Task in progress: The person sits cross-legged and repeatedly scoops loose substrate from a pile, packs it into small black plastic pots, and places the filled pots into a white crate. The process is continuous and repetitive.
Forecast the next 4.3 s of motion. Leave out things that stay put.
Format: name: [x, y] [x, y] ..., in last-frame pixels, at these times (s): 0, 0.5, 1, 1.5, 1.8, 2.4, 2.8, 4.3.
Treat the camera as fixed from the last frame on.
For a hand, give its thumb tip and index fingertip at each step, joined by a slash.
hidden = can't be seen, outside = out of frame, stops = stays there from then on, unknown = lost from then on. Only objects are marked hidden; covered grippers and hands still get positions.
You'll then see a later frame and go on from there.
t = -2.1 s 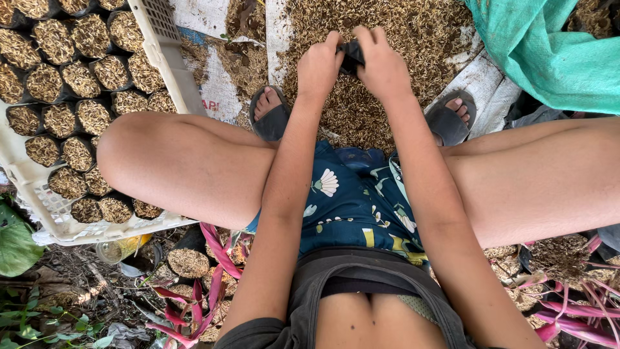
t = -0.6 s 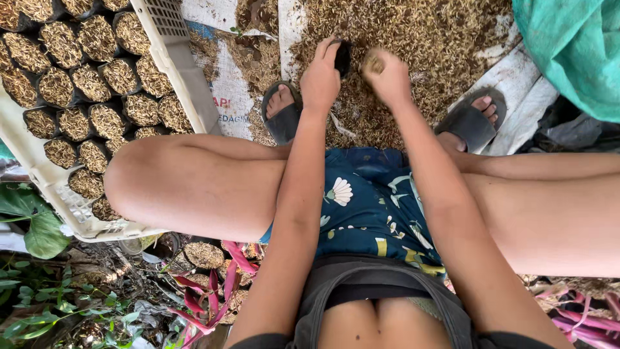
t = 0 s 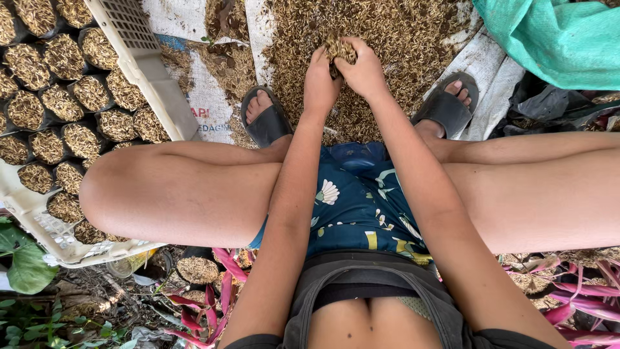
small black plastic pot: [337, 56] [336, 35] [333, 61] [339, 54] [333, 55] [335, 60] [331, 63] [334, 57]
left hand: [336, 74]/[335, 51] [339, 56]/[326, 21] [333, 74]/[324, 44] [327, 62]/[326, 42] [326, 65]/[322, 39] [333, 69]/[323, 38] [329, 60]/[324, 47] [324, 53]/[326, 39]
right hand: [338, 62]/[343, 42] [359, 40]/[360, 19] [333, 108]/[333, 87] [359, 30]/[352, 32] [348, 50]/[339, 38] [350, 69]/[357, 63] [374, 83]/[392, 81] [336, 82]/[331, 63]

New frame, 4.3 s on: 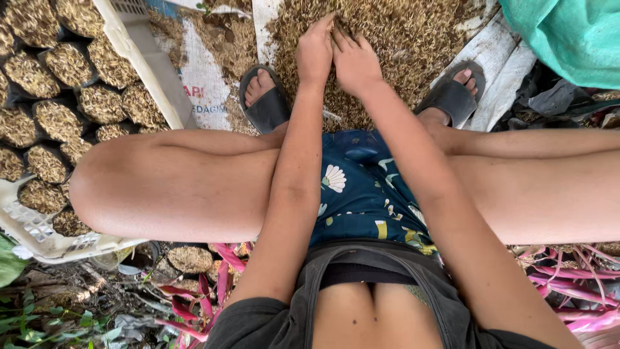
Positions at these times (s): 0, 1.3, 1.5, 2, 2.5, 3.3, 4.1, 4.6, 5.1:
small black plastic pot: [337, 34] [345, 42] [342, 43] [350, 45] [347, 45] [345, 37] [351, 47] [358, 40] [355, 53]
left hand: [327, 28]/[330, 13] [333, 33]/[327, 20] [331, 50]/[313, 47] [337, 48]/[330, 57] [337, 55]/[333, 66] [353, 29]/[349, 15] [359, 43]/[350, 20] [353, 22]/[350, 4] [356, 36]/[358, 31]
right hand: [339, 62]/[333, 40] [357, 27]/[351, 25] [357, 29]/[348, 24] [356, 75]/[362, 56] [367, 73]/[352, 50] [368, 74]/[358, 37] [366, 69]/[372, 52] [367, 46]/[373, 31] [403, 19]/outside

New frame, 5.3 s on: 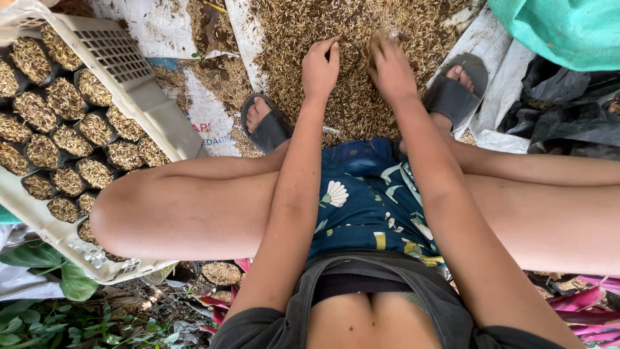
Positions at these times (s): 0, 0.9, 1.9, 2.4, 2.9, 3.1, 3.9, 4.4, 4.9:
small black plastic pot: [337, 56] [345, 59] [344, 44] [340, 49] [297, 32] [283, 28] [355, 44] [356, 41] [345, 54]
left hand: [334, 44]/[336, 39] [341, 49]/[329, 55] [348, 33]/[349, 20] [328, 33]/[332, 25] [273, 20]/[277, 30] [261, 18]/[267, 22] [336, 37]/[338, 29] [343, 26]/[340, 20] [339, 50]/[336, 57]
right hand: [372, 71]/[375, 41] [363, 58]/[355, 40] [367, 87]/[352, 57] [345, 92]/[343, 78] [369, 37]/[368, 29] [303, 105]/[292, 92] [378, 58]/[380, 54] [376, 20]/[372, 12] [366, 77]/[351, 49]

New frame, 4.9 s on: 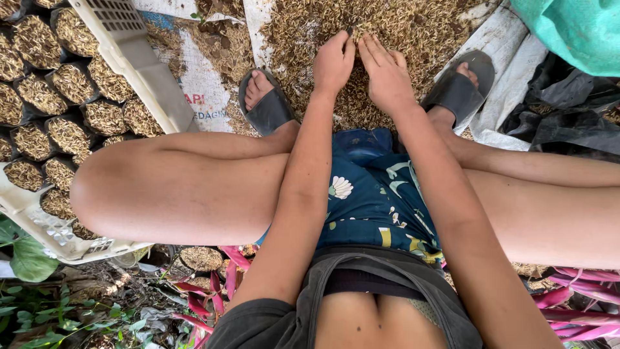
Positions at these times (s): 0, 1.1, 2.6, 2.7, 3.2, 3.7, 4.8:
small black plastic pot: [356, 47] [352, 36] [143, 170] [154, 174] [156, 154] hidden hidden
left hand: [350, 41]/[345, 48] [345, 17]/[341, 7] [108, 169]/[121, 167] [126, 185]/[133, 180] [163, 155]/[164, 155] [35, 100]/[20, 63] [352, 28]/outside
right hand: [375, 73]/[363, 42] [371, 42]/[368, 19] [404, 3]/outside [401, 3]/outside outside outside [397, 7]/[406, 1]

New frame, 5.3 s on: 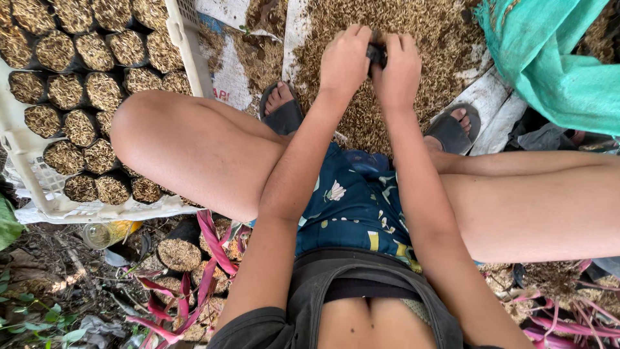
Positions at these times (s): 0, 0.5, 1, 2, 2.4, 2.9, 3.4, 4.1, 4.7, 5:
small black plastic pot: [376, 54] [357, 69] [345, 60] [367, 91] [364, 90] [358, 84] [361, 86] [365, 79] [362, 92] [320, 65]
left hand: [361, 53]/[365, 32] [349, 83]/[350, 84] [332, 53]/[328, 56] [353, 101]/[363, 73] [360, 96]/[361, 71] [351, 92]/[352, 69] [353, 86]/[355, 75] [351, 86]/[360, 63] [360, 78]/[368, 73] [303, 56]/[315, 49]
right hand: [382, 60]/[385, 40] [393, 106]/[412, 109] [363, 111]/[367, 124] [380, 79]/[386, 76] [369, 90]/[369, 79] [336, 133]/[355, 105] [378, 90]/[371, 92] [368, 109]/[360, 80] [389, 16]/[390, 14] [331, 40]/[326, 40]

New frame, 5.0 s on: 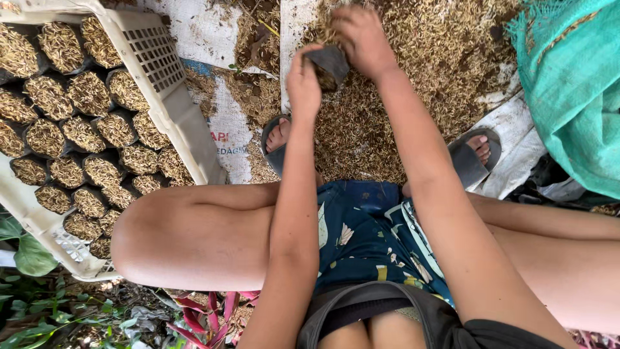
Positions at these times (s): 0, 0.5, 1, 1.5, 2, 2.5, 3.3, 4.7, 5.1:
small black plastic pot: [327, 68] [375, 105] [383, 98] [385, 101] [376, 101] [367, 98] [374, 94] [381, 98] [373, 96]
left hand: [306, 58]/[321, 48] [367, 84]/[378, 79] [381, 88]/[386, 76] [372, 91]/[379, 79] [368, 110]/[364, 115] [365, 103]/[353, 94] [361, 88]/[359, 72] [369, 89]/[373, 76] [364, 86]/[366, 76]
right hand: [340, 32]/[335, 30] [370, 148]/[366, 138] [391, 98]/[390, 89] [377, 124]/[378, 96] [379, 120]/[381, 116] [384, 98]/[384, 93] [386, 97]/[390, 80] [384, 129]/[376, 105] [385, 124]/[366, 103]

